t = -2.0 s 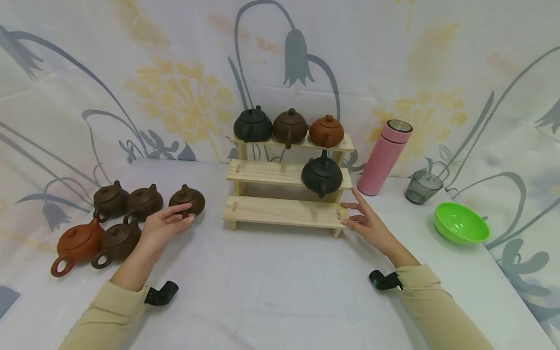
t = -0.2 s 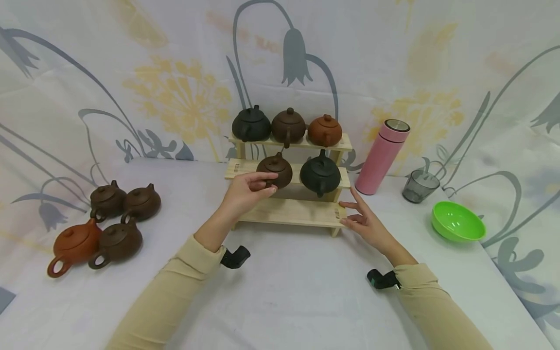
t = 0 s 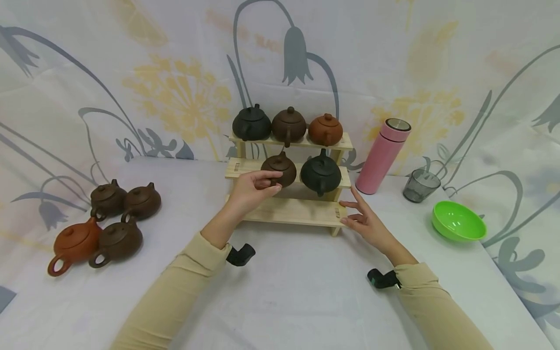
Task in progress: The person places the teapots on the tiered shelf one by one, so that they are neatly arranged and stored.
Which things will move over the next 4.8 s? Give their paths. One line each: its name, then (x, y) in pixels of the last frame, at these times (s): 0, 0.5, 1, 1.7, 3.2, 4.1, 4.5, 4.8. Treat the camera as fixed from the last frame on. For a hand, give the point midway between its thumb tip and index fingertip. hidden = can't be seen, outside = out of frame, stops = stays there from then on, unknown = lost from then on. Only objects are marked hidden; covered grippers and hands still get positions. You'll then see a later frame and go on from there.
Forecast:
left hand: (283, 181) (291, 179) (292, 176) (274, 178) (153, 208) (114, 236) (117, 245) (121, 255)

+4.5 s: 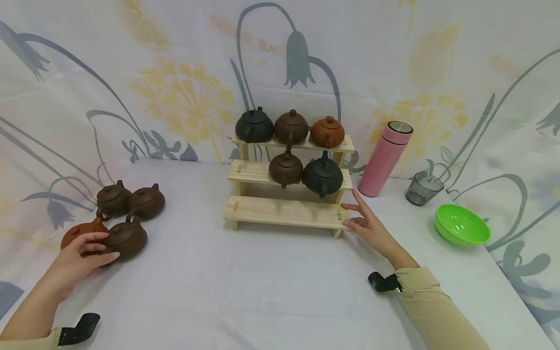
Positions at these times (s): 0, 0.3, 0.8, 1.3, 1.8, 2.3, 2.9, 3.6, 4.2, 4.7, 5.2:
brown clay teapot: (126, 239) (130, 240) (149, 238) (179, 216) (203, 196) (224, 178) (248, 171) (252, 166) stops
left hand: (121, 244) (125, 255) (150, 252) (179, 230) (203, 211) (222, 191) (246, 180) (255, 174) (224, 179) (171, 197) (141, 205)

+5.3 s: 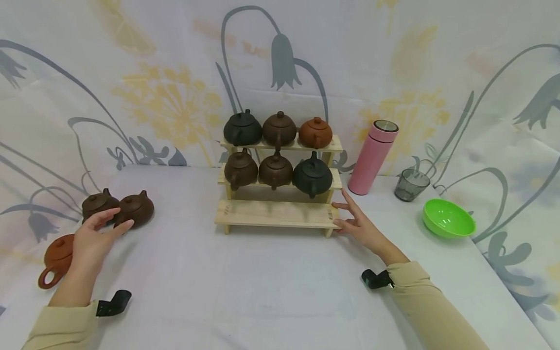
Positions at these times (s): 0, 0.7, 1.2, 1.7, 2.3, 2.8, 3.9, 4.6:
brown clay teapot: (136, 208) (136, 208) (136, 209) (134, 211) (137, 212) (163, 215) (242, 223) (295, 218)
left hand: (131, 213) (135, 221) (139, 220) (138, 223) (140, 227) (161, 231) (234, 240) (293, 234)
right hand: (339, 204) (340, 203) (342, 194) (339, 186) stops

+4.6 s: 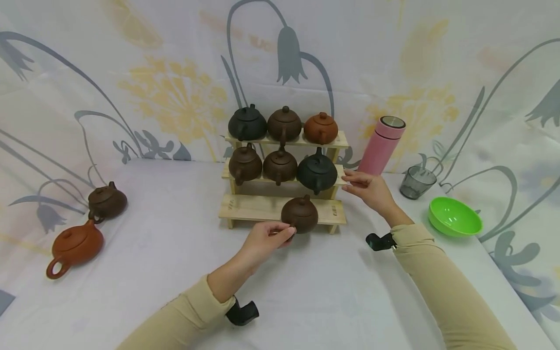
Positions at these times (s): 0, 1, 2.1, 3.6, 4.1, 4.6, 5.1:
brown clay teapot: (299, 214) (322, 207) stops
red-orange clay teapot: (78, 245) (78, 245) (78, 245) (78, 245) (78, 245) (79, 244) (112, 238)
left hand: (297, 230) (330, 225) (253, 228) unknown

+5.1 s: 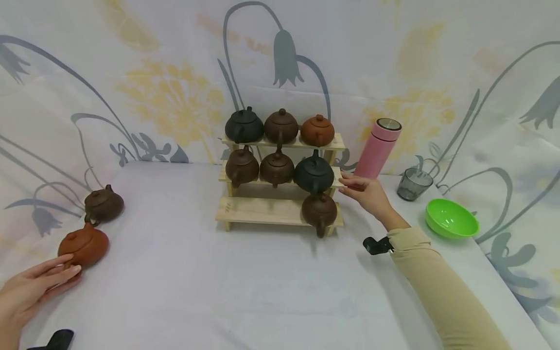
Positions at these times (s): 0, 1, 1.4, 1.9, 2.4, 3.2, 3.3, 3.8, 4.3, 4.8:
red-orange clay teapot: (108, 240) (177, 227) (219, 221) (254, 214) (277, 210) (283, 207) stops

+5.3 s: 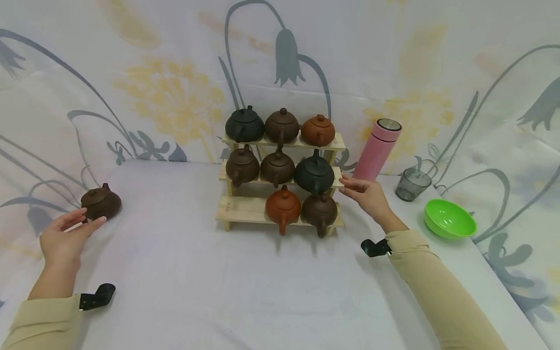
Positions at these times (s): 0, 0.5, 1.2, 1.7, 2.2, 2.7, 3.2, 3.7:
dark brown clay teapot: (101, 203) (103, 205) (106, 209) (135, 200) (188, 205) (224, 210) (244, 209) hidden

